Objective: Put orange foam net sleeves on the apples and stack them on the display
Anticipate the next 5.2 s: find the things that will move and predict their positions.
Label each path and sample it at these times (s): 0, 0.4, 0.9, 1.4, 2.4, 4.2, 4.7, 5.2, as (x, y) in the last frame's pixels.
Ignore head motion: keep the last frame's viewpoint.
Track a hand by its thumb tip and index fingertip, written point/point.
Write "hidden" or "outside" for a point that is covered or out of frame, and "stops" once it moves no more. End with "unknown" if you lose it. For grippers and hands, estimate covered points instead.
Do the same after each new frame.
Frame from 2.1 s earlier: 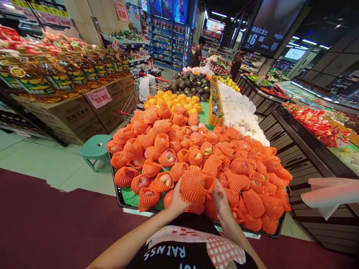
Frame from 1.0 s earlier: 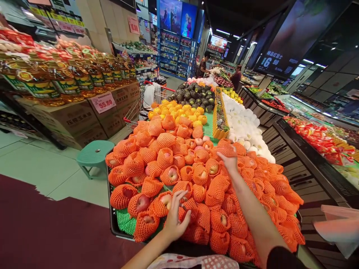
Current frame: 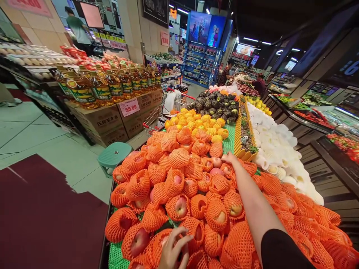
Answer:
pale yellow apple: (226, 159) (234, 152) outside outside outside outside outside outside
left hand: (180, 246)/(191, 238) (187, 240)/(195, 234) outside/(211, 249) outside/(207, 254) outside outside outside outside
right hand: (221, 155)/(225, 155) (230, 157)/(239, 150) (244, 233)/(244, 219) (258, 207)/(265, 206) outside outside outside outside

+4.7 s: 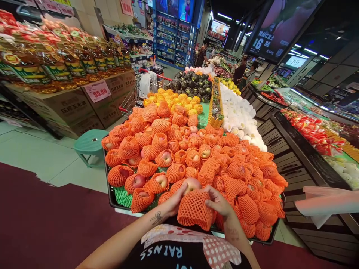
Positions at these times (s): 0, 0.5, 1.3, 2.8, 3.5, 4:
pale yellow apple: (192, 188) (192, 188) (195, 203) hidden hidden hidden
red apple: (194, 129) (194, 129) (194, 129) (193, 128) (199, 121) (186, 186)
left hand: (189, 183)/(199, 193) (191, 202)/(196, 181) (188, 188)/(197, 192) (178, 172)/(185, 180) (176, 169)/(183, 176) (182, 189)/(189, 183)
right hand: (203, 204)/(201, 199) (192, 201)/(197, 198) (199, 186)/(193, 188) (192, 129)/(195, 126) (196, 127)/(203, 116) (208, 170)/(207, 164)

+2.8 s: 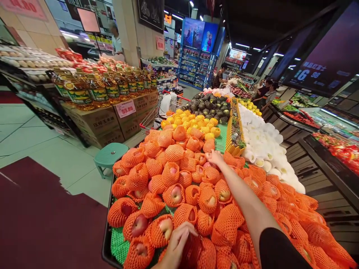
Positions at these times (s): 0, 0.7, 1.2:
red apple: (209, 156) (218, 154) (199, 253)
left hand: (188, 229)/(196, 240) (186, 223)/(194, 232) (192, 261)/(200, 242)
right hand: (208, 158)/(211, 153) (213, 161)/(222, 147) (230, 238)/(229, 222)

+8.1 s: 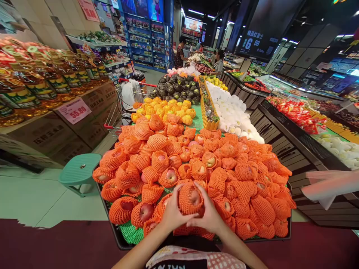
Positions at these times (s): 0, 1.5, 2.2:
pinkish red apple: hidden (192, 143) (186, 222)
left hand: (195, 213)/(185, 185) (154, 188)/(153, 180) (191, 237)/(184, 203)
right hand: (189, 220)/(196, 183) (187, 142)/(191, 138) (197, 211)/(195, 190)

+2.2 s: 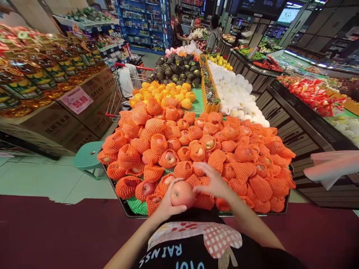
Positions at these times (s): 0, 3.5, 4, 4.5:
pinkish red apple: (182, 195) (198, 197) (202, 176) (206, 160)
orange foam net sleeve: hidden (200, 198) (203, 176) (206, 160)
left hand: (186, 207)/(182, 180) (191, 199)/(187, 194) (191, 181)/(189, 182) (206, 172)/(200, 153)

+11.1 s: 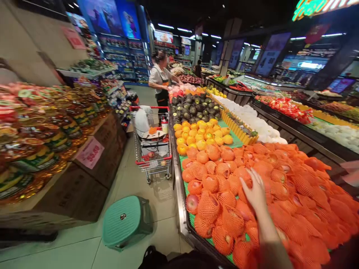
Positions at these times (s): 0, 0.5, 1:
right hand: (240, 179)/(243, 171) (151, 211)/(152, 207) unknown

